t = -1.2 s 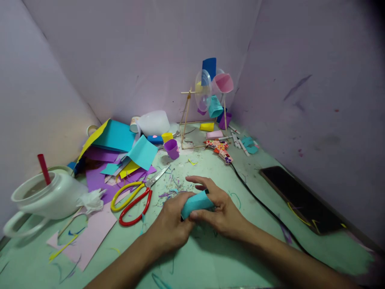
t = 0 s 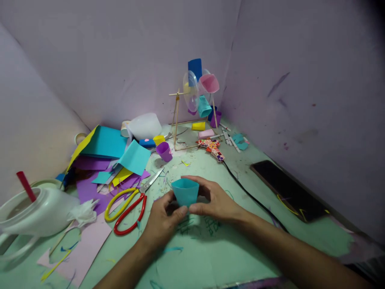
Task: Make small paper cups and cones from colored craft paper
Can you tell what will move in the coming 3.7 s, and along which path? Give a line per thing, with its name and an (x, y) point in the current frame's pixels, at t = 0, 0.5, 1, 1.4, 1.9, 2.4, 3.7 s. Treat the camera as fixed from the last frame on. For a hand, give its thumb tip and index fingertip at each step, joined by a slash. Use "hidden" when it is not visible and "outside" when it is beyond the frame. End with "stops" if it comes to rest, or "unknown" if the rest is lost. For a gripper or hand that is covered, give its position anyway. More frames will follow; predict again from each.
light blue paper cone: (185, 193) (191, 188) (194, 190) (188, 188) (193, 222) (195, 205) (200, 202)
scissors with red and yellow handles: (136, 199) (136, 199) (136, 199) (136, 199) (136, 199) (137, 198) (159, 208)
left hand: (193, 206)/(192, 194) (187, 203)/(186, 191) (184, 199)/(185, 190) (174, 192)/(180, 196) (180, 193)/(183, 198) (129, 209)/(133, 197) (161, 211)/(168, 192)
right hand: (188, 210)/(180, 182) (189, 192)/(189, 179) (192, 186)/(192, 178) (188, 193)/(192, 185) (189, 190)/(176, 197) (190, 195)/(181, 190) (190, 188)/(185, 187)

